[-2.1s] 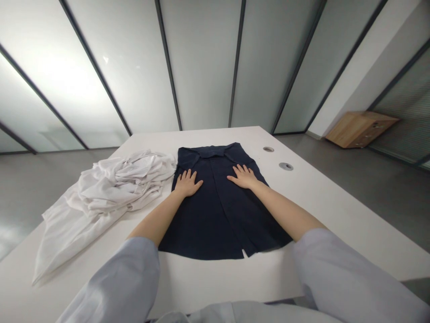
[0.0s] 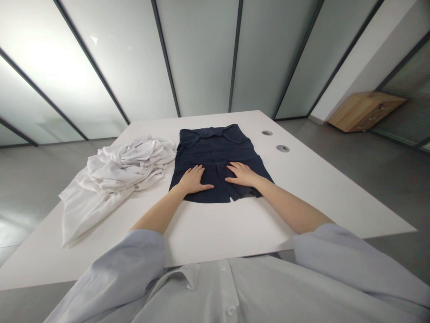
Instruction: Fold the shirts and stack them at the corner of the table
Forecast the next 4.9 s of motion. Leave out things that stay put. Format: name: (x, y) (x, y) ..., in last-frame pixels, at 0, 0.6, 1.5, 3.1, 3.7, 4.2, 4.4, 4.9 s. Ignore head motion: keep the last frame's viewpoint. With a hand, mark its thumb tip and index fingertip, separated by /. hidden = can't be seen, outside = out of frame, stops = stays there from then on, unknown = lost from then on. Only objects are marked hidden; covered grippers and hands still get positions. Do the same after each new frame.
navy blue shirt: (216, 161) (216, 158) (215, 152) (222, 160) (221, 166) stops
left hand: (213, 186)/(206, 170) (210, 178)/(209, 177) (186, 174)/(194, 162) (188, 140)/(188, 137) (192, 159)/(184, 150) (186, 151)/(184, 151) (183, 151)/(185, 152) (180, 149)/(178, 151)
right hand: (226, 180)/(226, 168) (223, 177)/(224, 176) (247, 169)/(236, 163) unknown

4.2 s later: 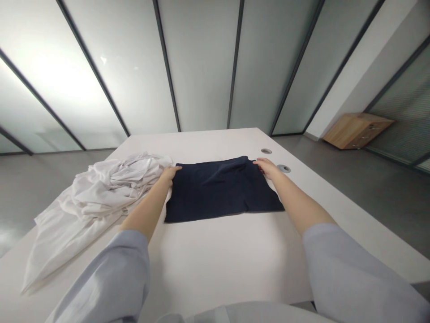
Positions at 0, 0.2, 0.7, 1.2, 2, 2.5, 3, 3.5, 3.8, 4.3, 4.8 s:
navy blue shirt: (220, 188) (219, 188) (218, 186) (217, 186) (216, 180) (216, 171) (216, 171) (216, 173) (215, 174) (216, 188) (216, 189)
left hand: (183, 168)/(181, 168) (180, 168)/(182, 169) (177, 166)/(175, 167) (178, 181)/(180, 176) (181, 191)/(176, 180) (184, 180)/(183, 174) (174, 183)/(176, 179) (184, 183)/(184, 175) (190, 187)/(185, 180) (191, 175)/(187, 169) (194, 176)/(185, 170)

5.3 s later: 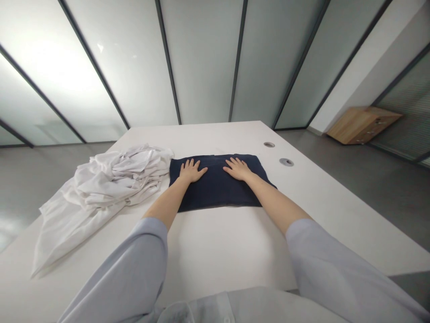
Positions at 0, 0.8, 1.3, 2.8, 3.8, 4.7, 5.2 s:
navy blue shirt: (217, 181) (219, 177) (210, 170) (217, 181) (217, 186) (217, 185) (215, 159)
left hand: (207, 169)/(199, 162) (219, 182)/(215, 172) (218, 172)/(208, 164) (198, 166)/(191, 157) (196, 169)/(198, 161) (197, 178)/(199, 171) (192, 145)/(190, 140)
right hand: (222, 168)/(225, 162) (220, 164)/(220, 155) (225, 174)/(226, 168) (237, 167)/(237, 159) (239, 167)/(234, 163) (243, 174)/(233, 168) (244, 141)/(241, 139)

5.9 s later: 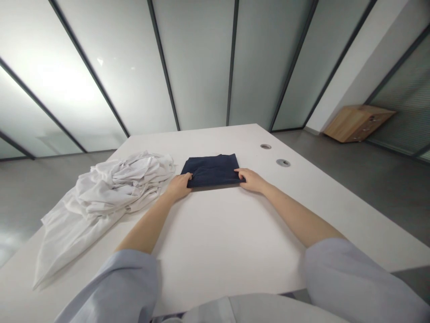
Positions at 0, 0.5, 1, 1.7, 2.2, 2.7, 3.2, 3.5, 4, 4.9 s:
navy blue shirt: (212, 170) (211, 172) (212, 172) (211, 172) (211, 175) (211, 175) (210, 175) (210, 177) (211, 176) (273, 159)
left hand: (190, 189)/(194, 180) (185, 187)/(188, 175) (191, 186)/(192, 176) (185, 180)/(184, 183) (181, 172)/(183, 179) (177, 172)/(166, 159) (210, 171)/(206, 166) (197, 171)/(191, 167) (184, 173)/(179, 168) (187, 175)/(183, 169)
right hand: (242, 184)/(239, 183) (238, 184)/(232, 174) (238, 181)/(234, 178) (238, 176)/(235, 178) (239, 168)/(244, 175) (244, 162)/(241, 161) (211, 171)/(211, 166) (219, 172)/(221, 166) (220, 174)/(226, 170) (267, 160)/(271, 156)

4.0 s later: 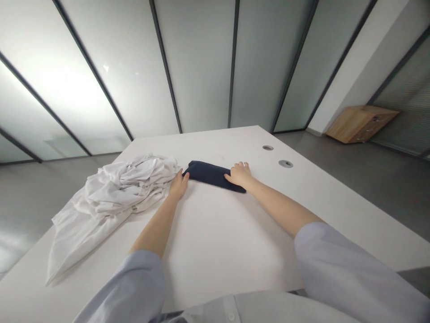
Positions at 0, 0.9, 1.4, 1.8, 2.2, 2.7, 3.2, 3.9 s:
navy blue shirt: (214, 176) (276, 159) (289, 159) stops
left hand: (187, 173)/(183, 168) (190, 175)/(186, 169) (186, 174)/(184, 169) (191, 181)/(189, 176) stops
right hand: (223, 174)/(228, 171) (269, 160)/(273, 157) (282, 159)/(288, 158) (251, 164)/(249, 161) (235, 177)/(233, 176) stops

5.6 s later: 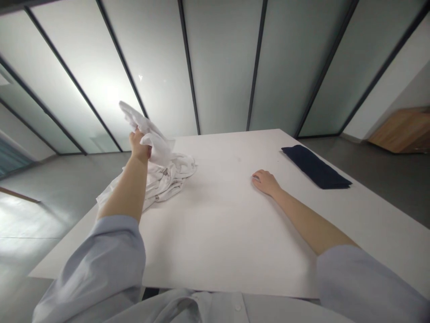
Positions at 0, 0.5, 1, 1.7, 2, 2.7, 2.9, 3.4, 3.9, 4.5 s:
white shirt: (150, 139) (234, 171) (234, 172) (238, 178) (239, 178) (235, 179) (235, 180) (242, 176) (244, 192) (239, 179)
left hand: (143, 130)/(148, 130) (225, 175)/(223, 166) (223, 184)/(222, 177) (228, 186)/(221, 177) (222, 186)/(221, 179) (201, 166)/(199, 161) (210, 170)/(210, 168) (232, 192)/(231, 186) (214, 173)/(214, 173) (229, 187)/(223, 176)
right hand: (253, 180)/(252, 178) (266, 171)/(263, 166) (248, 182)/(246, 178) (243, 184)/(245, 190) (252, 180)/(251, 175) (258, 179)/(258, 176) (254, 182)/(254, 174) (257, 177)/(266, 175) (252, 188)/(250, 178) (239, 177)/(246, 172)

